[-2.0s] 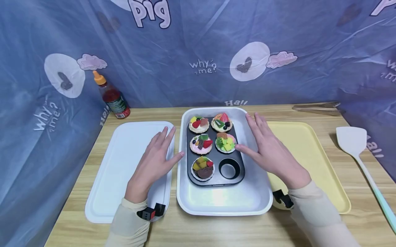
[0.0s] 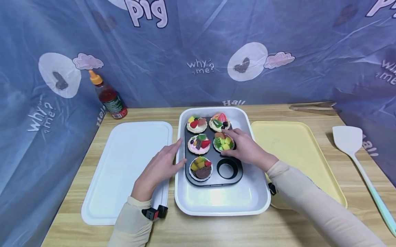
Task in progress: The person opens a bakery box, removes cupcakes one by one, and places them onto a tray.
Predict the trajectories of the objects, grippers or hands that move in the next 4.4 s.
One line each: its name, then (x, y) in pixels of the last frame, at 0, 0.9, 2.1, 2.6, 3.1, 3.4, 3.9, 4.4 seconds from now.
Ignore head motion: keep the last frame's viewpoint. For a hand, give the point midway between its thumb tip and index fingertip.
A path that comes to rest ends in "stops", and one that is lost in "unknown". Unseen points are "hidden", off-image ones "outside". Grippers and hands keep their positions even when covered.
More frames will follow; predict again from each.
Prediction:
cupcake with yellow and green fruit topping: (223, 142) (224, 143) (224, 140) (233, 135) (252, 128) (261, 127) (268, 126) (267, 127)
right hand: (226, 142) (225, 143) (226, 140) (237, 135) (256, 127) (265, 126) (272, 124) (273, 124)

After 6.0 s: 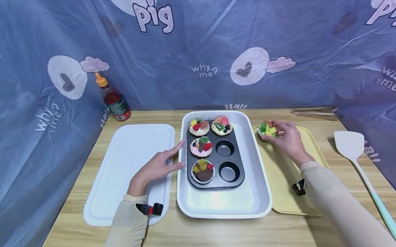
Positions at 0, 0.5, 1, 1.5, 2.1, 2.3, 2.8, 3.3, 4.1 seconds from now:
right hand: (274, 129) (273, 129) (274, 129) (278, 117) (256, 106) (244, 106) (228, 107) (222, 119) (222, 124)

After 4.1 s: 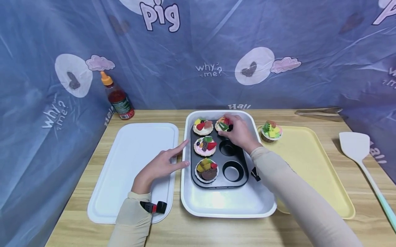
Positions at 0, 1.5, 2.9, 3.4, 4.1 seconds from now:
cream cupcake with pink fruit, green leaf and dark berries: (225, 125) (224, 125) (255, 112) (279, 116) (301, 124)
right hand: (226, 124) (225, 124) (260, 107) (285, 113) (308, 120)

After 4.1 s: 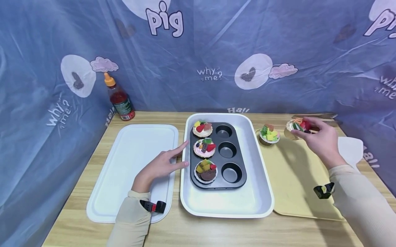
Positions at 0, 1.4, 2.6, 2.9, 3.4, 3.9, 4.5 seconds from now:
cream cupcake with pink fruit, green leaf and dark berries: (298, 127) (299, 137) stops
right hand: (305, 124) (305, 134) (305, 115) (286, 99) (244, 98) (216, 110) (208, 123)

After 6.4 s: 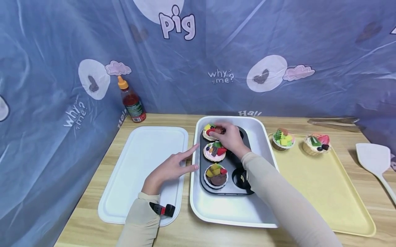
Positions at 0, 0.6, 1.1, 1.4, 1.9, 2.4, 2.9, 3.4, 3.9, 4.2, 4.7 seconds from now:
cream cupcake with strawberry and yellow fruit: (213, 132) (212, 133) (211, 133) (212, 131) (213, 127) (220, 126) (233, 129) (255, 135) (283, 145) (293, 154) (295, 163)
right hand: (215, 129) (214, 130) (213, 131) (213, 129) (217, 124) (224, 122) (237, 126) (261, 131) (290, 143) (301, 151) (302, 160)

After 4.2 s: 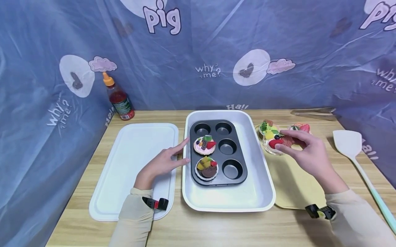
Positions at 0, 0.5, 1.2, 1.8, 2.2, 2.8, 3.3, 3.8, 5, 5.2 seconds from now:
cream cupcake with strawberry and yellow fruit: (277, 142) (279, 151) (277, 155) stops
right hand: (284, 140) (286, 149) (284, 153) (285, 153) (285, 147) (269, 132) (248, 122) (228, 123) (207, 137) (206, 139)

